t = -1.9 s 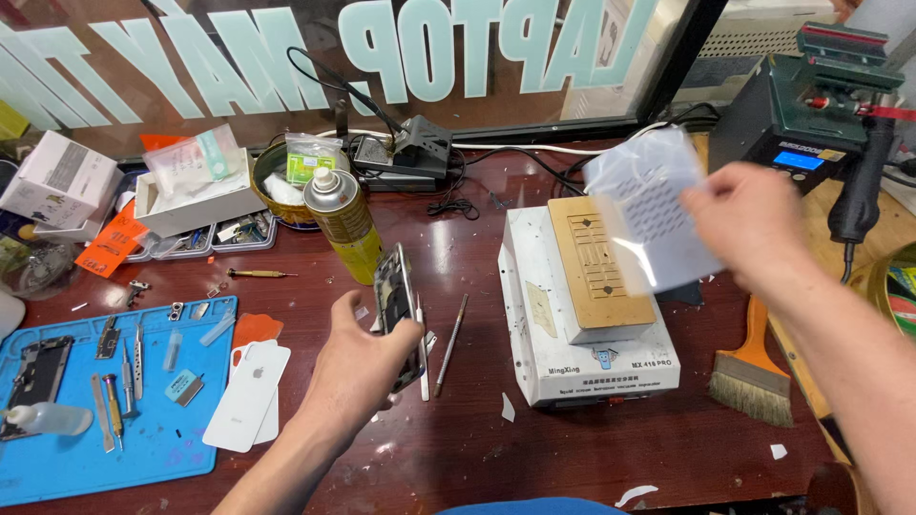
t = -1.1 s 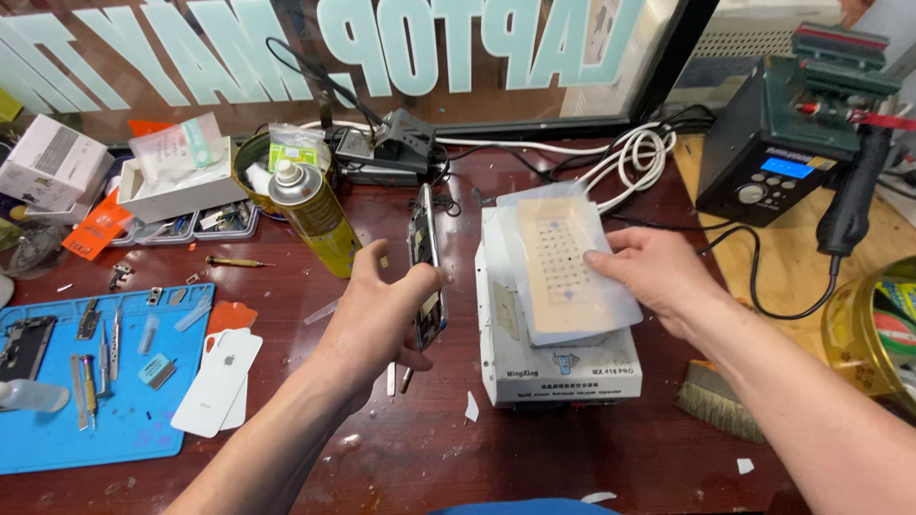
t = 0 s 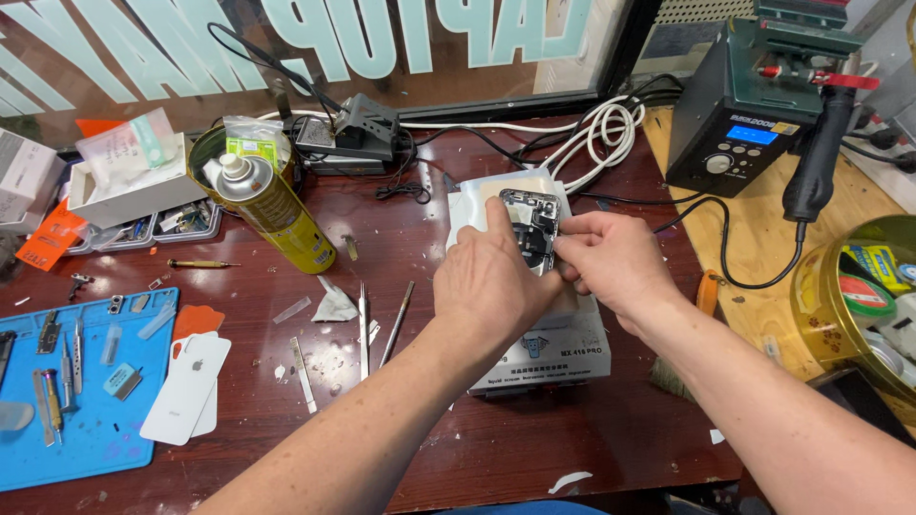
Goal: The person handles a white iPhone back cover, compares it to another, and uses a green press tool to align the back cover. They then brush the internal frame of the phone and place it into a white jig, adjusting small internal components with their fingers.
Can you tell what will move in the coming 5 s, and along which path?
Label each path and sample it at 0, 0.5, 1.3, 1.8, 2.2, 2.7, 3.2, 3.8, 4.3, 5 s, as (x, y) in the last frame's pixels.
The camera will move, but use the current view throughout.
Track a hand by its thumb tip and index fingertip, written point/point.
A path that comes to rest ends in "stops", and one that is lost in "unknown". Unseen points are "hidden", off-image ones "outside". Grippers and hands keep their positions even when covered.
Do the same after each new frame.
left hand: (567, 286)/(493, 221) (488, 270)/(480, 250) (497, 274)/(476, 260) (328, 196)/(402, 204) (264, 284)/(302, 286) (294, 300)/(309, 300) (405, 315)/(421, 325) (469, 303)/(472, 262) (443, 310)/(438, 274) (368, 289)/(369, 289)
right hand: (553, 244)/(549, 233) (556, 249)/(556, 228) (559, 239)/(564, 229) (362, 254)/(350, 209) (295, 308)/(265, 282) (393, 330)/(391, 337) (629, 383)/(610, 392) (490, 298)/(543, 223) (486, 288)/(546, 219) (391, 271)/(385, 234)

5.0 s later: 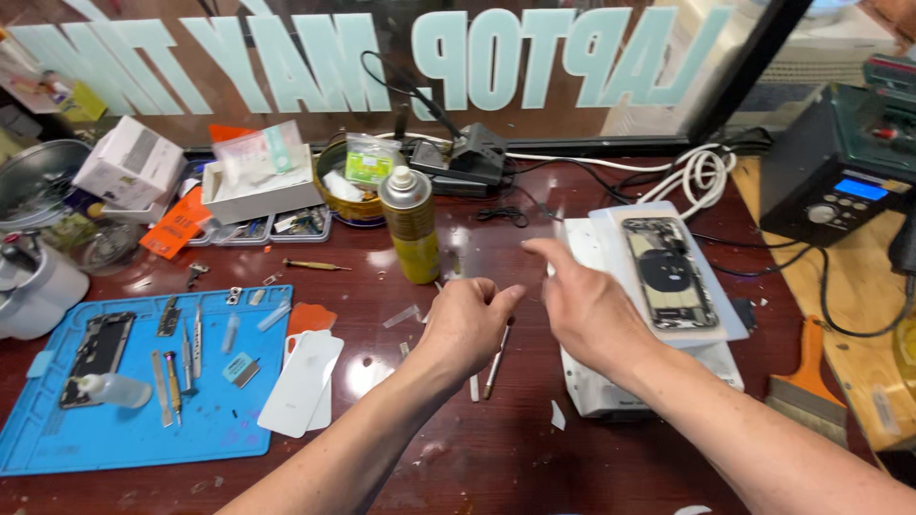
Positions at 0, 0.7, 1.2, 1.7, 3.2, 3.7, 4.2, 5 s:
small dual camera module: (233, 296) (233, 296) (233, 296) (207, 284) (673, 227) (670, 222) (665, 225) (666, 233)
left hand: (519, 297)/(508, 298) (183, 287)/(200, 269) (199, 301)/(218, 284) (192, 288)/(196, 282) (672, 218)/(669, 220) (669, 224)/(667, 226) (659, 224)/(662, 208) (645, 226)/(645, 203)
right hand: (545, 282)/(535, 247) (380, 327)/(375, 308) (347, 318)/(347, 305) (352, 316)/(359, 305) (703, 221)/(697, 224) (681, 229)/(676, 221) (680, 237)/(677, 223) (689, 229)/(678, 218)

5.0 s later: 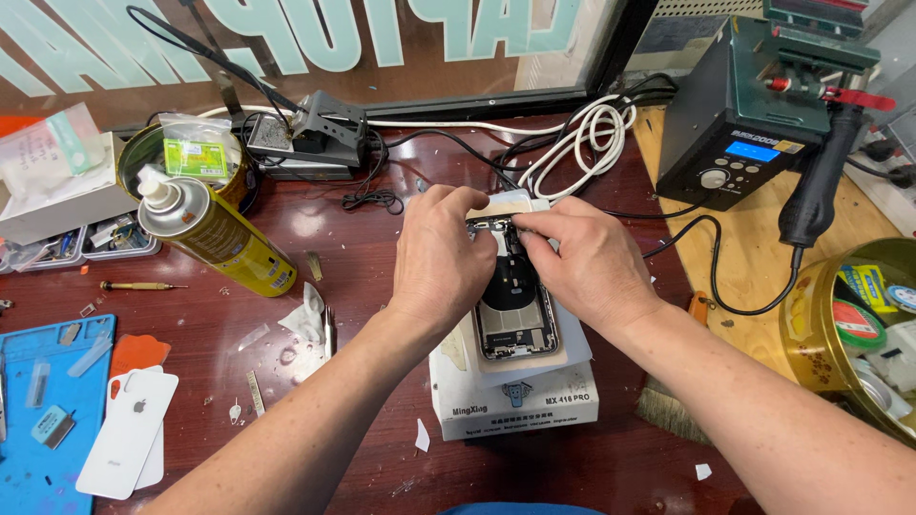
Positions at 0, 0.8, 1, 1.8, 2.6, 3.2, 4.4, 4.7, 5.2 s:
left hand: (478, 234)/(481, 203) (501, 245)/(501, 215) (506, 241)/(503, 219) (504, 249)/(497, 210) (450, 263)/(448, 235) (465, 272)/(456, 242) (472, 287)/(465, 269) (432, 288)/(435, 280) (113, 338)/(117, 337)
right hand: (526, 236)/(517, 221) (530, 237)/(520, 223) (532, 234)/(524, 212) (526, 238)/(515, 221) (520, 230)/(522, 214) (522, 227)/(530, 220) (527, 229)/(525, 220) (481, 238)/(480, 227) (162, 338)/(176, 329)

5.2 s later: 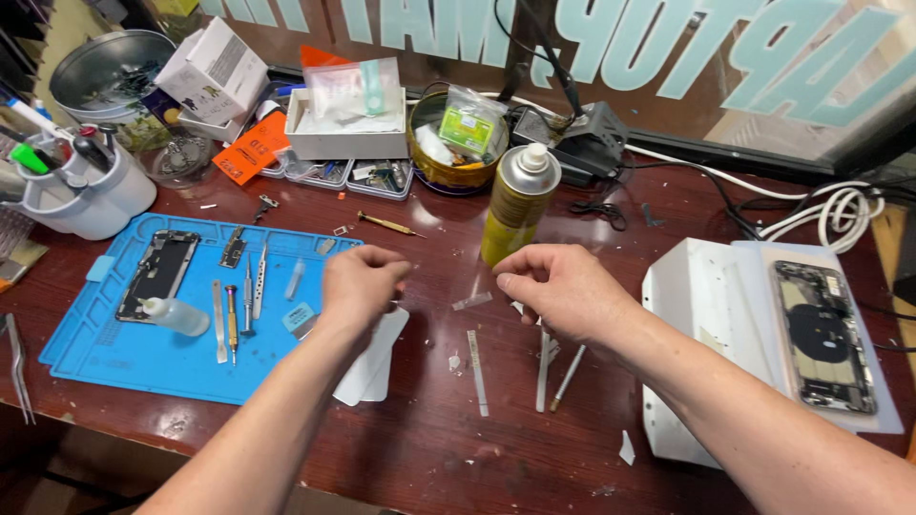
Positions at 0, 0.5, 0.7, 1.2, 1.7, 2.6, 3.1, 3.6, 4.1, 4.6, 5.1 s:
small silver metal cover plate: (326, 246) (327, 245) (323, 245) (301, 242) (340, 254) (427, 281) (433, 277) (470, 282) (655, 307) (797, 320) (847, 288)
left hand: (407, 264)/(404, 264) (328, 249)/(315, 244) (324, 249)/(314, 247) (303, 234)/(298, 232) (371, 262)/(371, 259) (418, 278)/(420, 273) (420, 279)/(426, 271) (458, 286)/(462, 274) (650, 312)/(631, 293) (802, 326)/(788, 310) (851, 287)/(844, 278)
right hand: (499, 281)/(494, 277) (452, 273)/(451, 273) (454, 271)/(452, 272) (443, 274)/(442, 275) (416, 261)/(414, 274) (430, 273)/(430, 279) (442, 278)/(439, 280) (484, 286)/(476, 286) (706, 328)/(680, 303) outside (881, 289)/(864, 277)

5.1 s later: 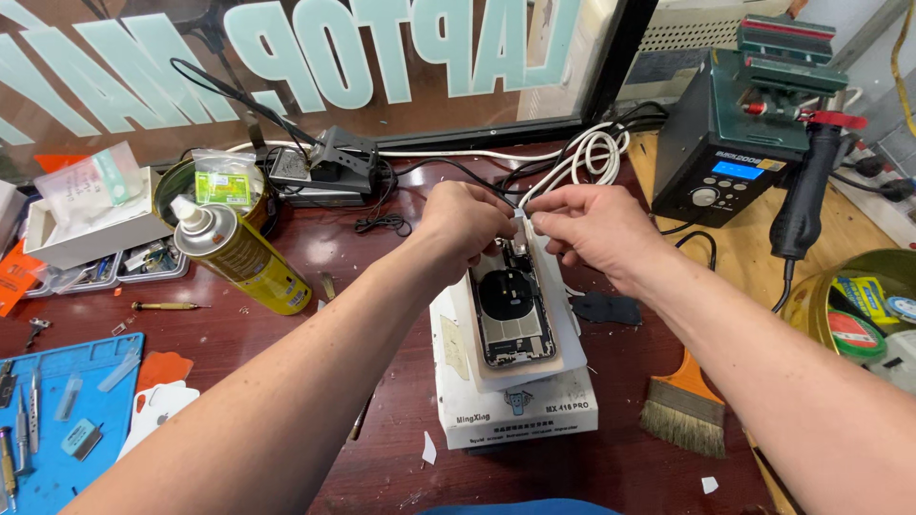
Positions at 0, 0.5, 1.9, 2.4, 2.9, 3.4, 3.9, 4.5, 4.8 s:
small silver metal cover plate: (518, 229) (517, 229) (524, 207) (524, 223) (504, 235) (518, 227) stops
left hand: (515, 228)/(512, 221) (515, 236)/(517, 221) (519, 227)/(516, 213) (512, 217)/(509, 212) (488, 227)/(491, 217) (512, 227)/(509, 219) (498, 227)/(502, 212) (499, 235)/(495, 225) (497, 239)/(497, 224)
right hand: (537, 221)/(530, 214) (527, 227)/(526, 227) (552, 204)/(546, 203) (535, 229)/(532, 231) (538, 233)/(544, 243) (529, 233)/(537, 237) (519, 235)/(521, 230) stops

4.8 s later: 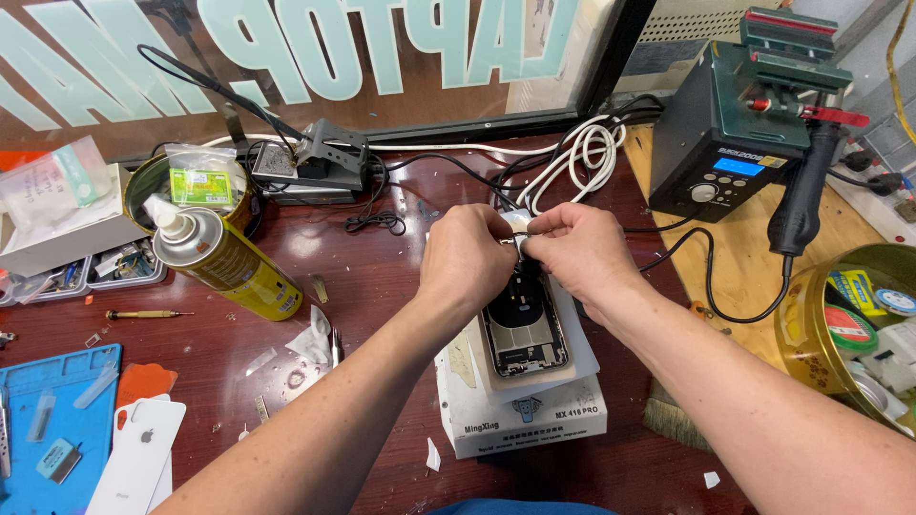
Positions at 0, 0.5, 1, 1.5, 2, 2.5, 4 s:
left hand: (503, 250)/(502, 233) (505, 254)/(516, 237) (508, 257)/(518, 243) (510, 262)/(511, 236) (511, 258)/(511, 232) (515, 259)/(509, 236) (497, 257)/(521, 249)

